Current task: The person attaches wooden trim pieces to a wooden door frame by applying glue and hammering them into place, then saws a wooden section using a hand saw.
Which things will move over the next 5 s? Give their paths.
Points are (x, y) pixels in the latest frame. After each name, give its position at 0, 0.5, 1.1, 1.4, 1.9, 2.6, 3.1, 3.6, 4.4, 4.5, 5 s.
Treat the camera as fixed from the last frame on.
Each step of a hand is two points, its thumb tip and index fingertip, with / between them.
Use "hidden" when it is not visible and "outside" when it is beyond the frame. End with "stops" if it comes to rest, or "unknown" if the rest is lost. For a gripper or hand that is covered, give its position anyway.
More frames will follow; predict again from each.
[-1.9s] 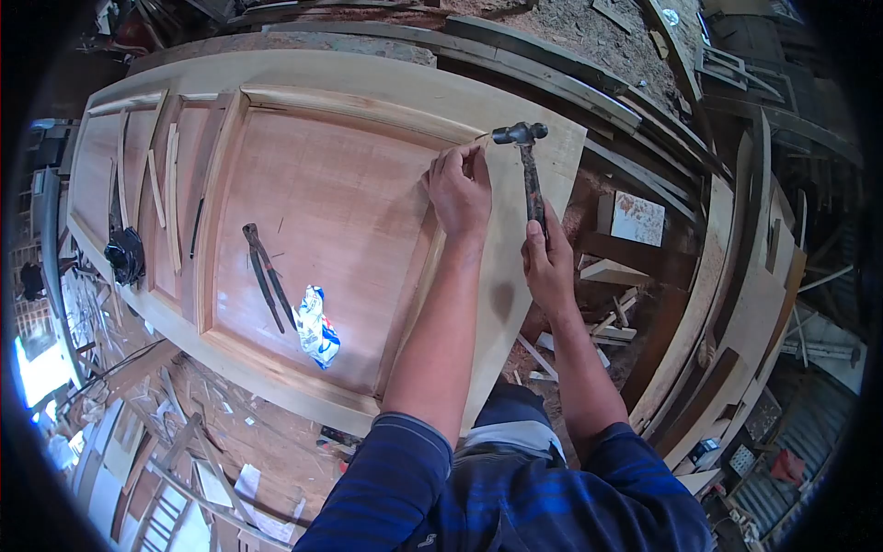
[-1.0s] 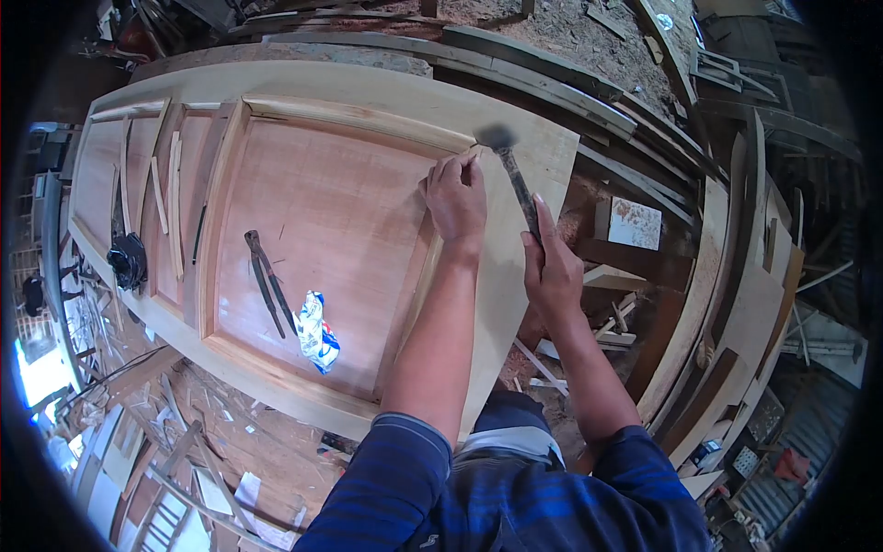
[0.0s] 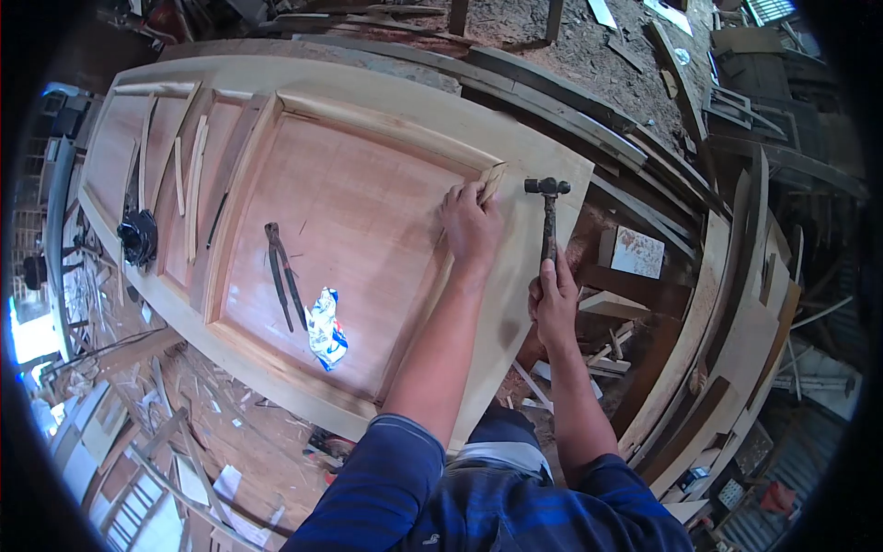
ball-peen hammer: (549, 230) (526, 227) (535, 206) (553, 198) (528, 207) (525, 212) (540, 205) (526, 215) (560, 227) (566, 232) (559, 226)
right hand: (545, 262)/(546, 242) (524, 247)/(521, 233) (538, 247)/(554, 211) (548, 243)/(566, 204) (537, 248)/(543, 210) (536, 249)/(544, 211) (539, 243)/(552, 204) (530, 251)/(538, 215) (534, 256)/(557, 238) (537, 260)/(559, 246) (529, 256)/(547, 245)

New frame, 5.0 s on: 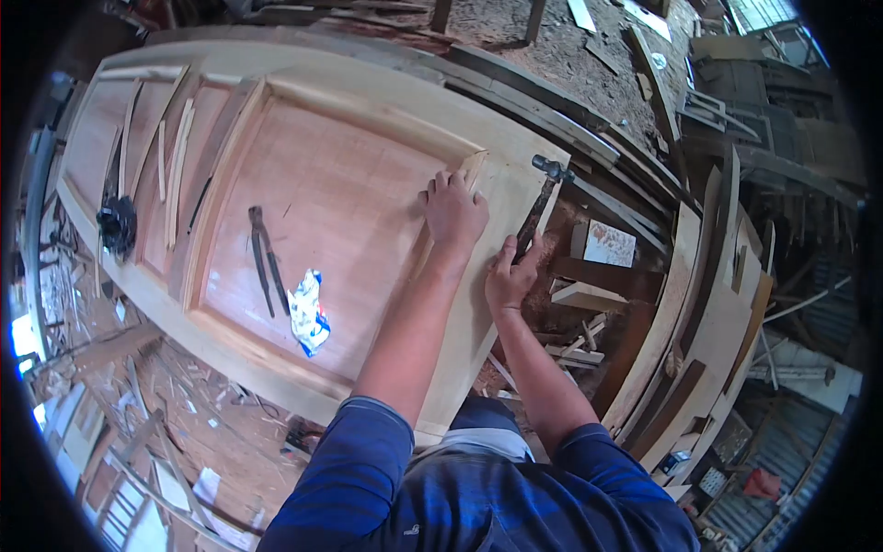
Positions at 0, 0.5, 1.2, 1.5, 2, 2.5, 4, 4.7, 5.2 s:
ball-peen hammer: (537, 211) (476, 139) (539, 168) (560, 237) (552, 296) (568, 325) (429, 390) (429, 390) (431, 370)
left hand: (474, 194)/(461, 177) (471, 208)/(455, 191) (483, 191)/(464, 173) (477, 205)/(462, 182) (483, 164)/(467, 156) (450, 249)/(433, 237) unknown
right hand: (508, 239)/(526, 229) (490, 143)/(471, 124) (563, 211)/(558, 173) (568, 271)/(577, 243) (550, 331)/(561, 307) (568, 363)/(581, 338) unknown

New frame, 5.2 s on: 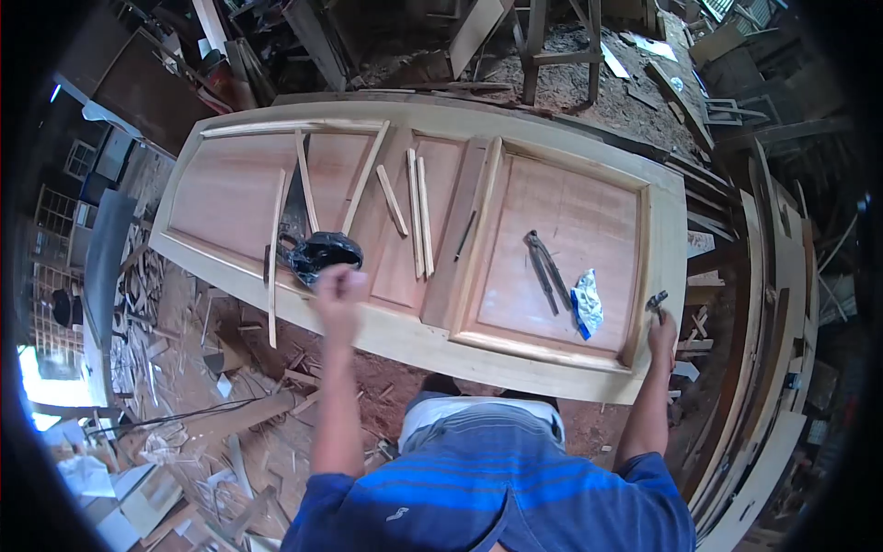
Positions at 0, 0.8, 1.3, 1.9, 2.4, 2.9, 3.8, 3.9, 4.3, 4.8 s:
blue and white glue pouch: (586, 304) (586, 304) (584, 291) (590, 309) (585, 285) (643, 269) (590, 217) (571, 220) (499, 253) (446, 289)
wooden trim strip: (477, 235) (477, 235) (479, 227) (467, 227) (502, 227) (517, 237) (499, 217) (500, 207) (458, 220) (439, 189)
left hand: (354, 277)/(349, 267) (471, 249)/(469, 240) (479, 276)/(467, 253) (448, 260)/(459, 247) (406, 298)/(438, 282) (395, 311)/(423, 295) (413, 312)/(439, 288) (414, 308)/(440, 282) (406, 290)/(430, 258) (399, 255)/(417, 220)
right hand: (653, 316)/(659, 309) (594, 307)/(601, 303) (576, 296)/(597, 290) (602, 293)/(592, 285) (578, 271)/(576, 252) (632, 255)/(643, 243) (581, 222)/(597, 205) (561, 229)/(577, 215) (481, 270)/(501, 261) (435, 308)/(453, 300)

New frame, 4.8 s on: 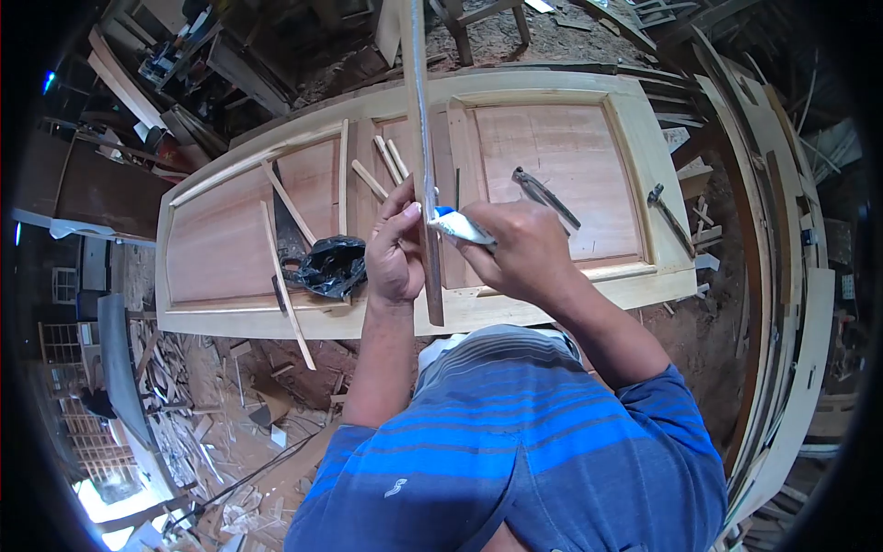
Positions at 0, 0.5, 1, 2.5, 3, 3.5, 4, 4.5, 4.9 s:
blue and white glue pouch: (462, 228) (503, 276) (598, 185) stops
wooden trim strip: (421, 145) (399, 139) (448, 187) (469, 180) stops
left hand: (408, 208)/(413, 173) (401, 175)/(399, 153) (456, 221)/(443, 211) (476, 209)/(464, 198) (477, 210)/(465, 198) (479, 292)/(473, 283) (479, 291)/(472, 283) (482, 241)/(468, 227) (483, 242)/(472, 228)
right hand: (461, 242)/(474, 228) (506, 287)/(506, 264) (568, 219)/(579, 195) (562, 240)/(568, 222) (562, 240)/(568, 222) (560, 241)/(566, 224) (539, 253)/(540, 240) (566, 247)/(569, 240) (589, 248)/(597, 241)

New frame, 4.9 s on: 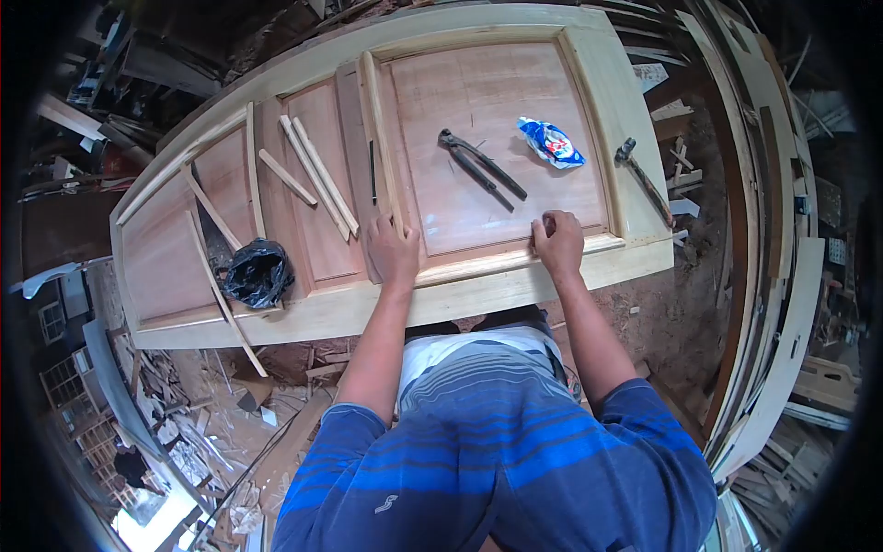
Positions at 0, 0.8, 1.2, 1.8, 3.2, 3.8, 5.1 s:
ball-peen hammer: (644, 181) (644, 181) (644, 181) (644, 181) (644, 181) (644, 181) (624, 141)
wooden trim strip: (385, 160) (384, 156) (383, 144) (382, 144) (382, 139) (382, 136) (380, 147)
metal pincers: (479, 167) (476, 189) stops
small thin nail: hidden (485, 157) (486, 150) hidden hidden (406, 131) (374, 154)
left hand: (406, 229)/(390, 215) (404, 203)/(384, 197) (389, 149)/(374, 145) (387, 146)/(376, 144) (391, 145)/(379, 147) (392, 148)/(375, 144) (383, 149)/(366, 144)
right hand: (538, 224)/(549, 215) (495, 215)/(502, 193) (494, 154)/(490, 149) (489, 145)/(484, 144) (479, 139)/(480, 133) (405, 135)/(402, 130) (620, 167)/(621, 170)

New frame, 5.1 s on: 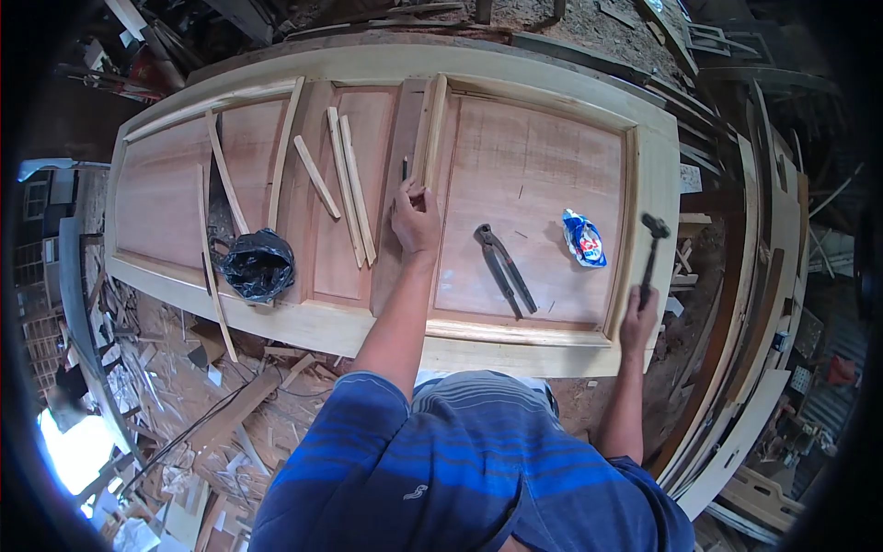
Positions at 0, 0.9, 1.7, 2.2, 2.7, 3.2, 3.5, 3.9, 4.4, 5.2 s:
ball-peen hammer: (650, 265) (462, 208) (462, 206) (461, 206) (507, 192) (520, 194) (516, 196) (512, 196) (474, 203) (464, 211)
left hand: (428, 191)/(413, 179) (430, 190)/(413, 177) (429, 191)/(416, 177) (430, 192)/(415, 176) (427, 197)/(398, 179) (411, 234)/(403, 217) (432, 206)/(420, 198) (430, 203)/(420, 201) stops
right hand: (638, 288)/(637, 289) (476, 233)/(488, 227) (471, 233)/(483, 226) (476, 233)/(486, 227) (512, 221)/(520, 214) (521, 221)/(529, 217) (520, 222)/(528, 217) (517, 222)/(525, 218) (484, 231)/(491, 220) (475, 233)/(486, 223)

